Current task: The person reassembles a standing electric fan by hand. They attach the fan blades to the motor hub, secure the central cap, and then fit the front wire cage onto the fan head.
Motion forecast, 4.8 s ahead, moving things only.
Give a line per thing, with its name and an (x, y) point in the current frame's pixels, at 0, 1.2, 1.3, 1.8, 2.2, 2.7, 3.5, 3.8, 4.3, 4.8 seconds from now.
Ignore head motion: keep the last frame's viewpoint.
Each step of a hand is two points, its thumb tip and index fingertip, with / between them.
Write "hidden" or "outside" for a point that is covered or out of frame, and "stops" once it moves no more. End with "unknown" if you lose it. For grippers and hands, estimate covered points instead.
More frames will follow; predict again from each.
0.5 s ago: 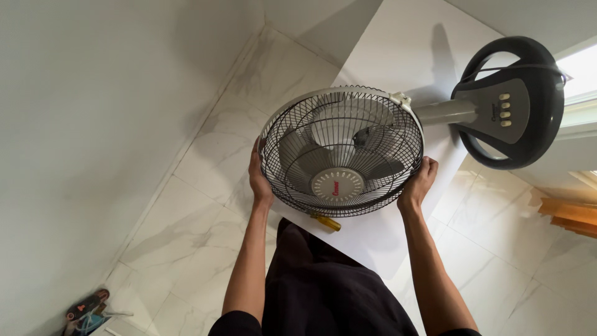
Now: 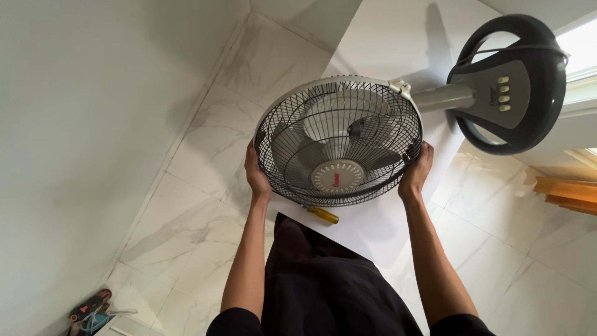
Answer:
left hand: (251, 149)/(258, 135) (252, 148)/(254, 131) (251, 149)/(253, 132) (253, 146)/(260, 137) (253, 146)/(257, 138) (252, 157)/(259, 148) (254, 156)/(252, 152) (252, 152)/(249, 145) (303, 138)/(270, 100) (330, 147)/(300, 87)
right hand: (427, 146)/(417, 143) (424, 144)/(414, 144) (423, 142)/(415, 143) (422, 143)/(413, 144) (424, 143)/(413, 145) (424, 145)/(411, 146) (421, 145)/(398, 141) (418, 141)/(400, 138) (416, 139)/(407, 134) (417, 145)/(409, 142)

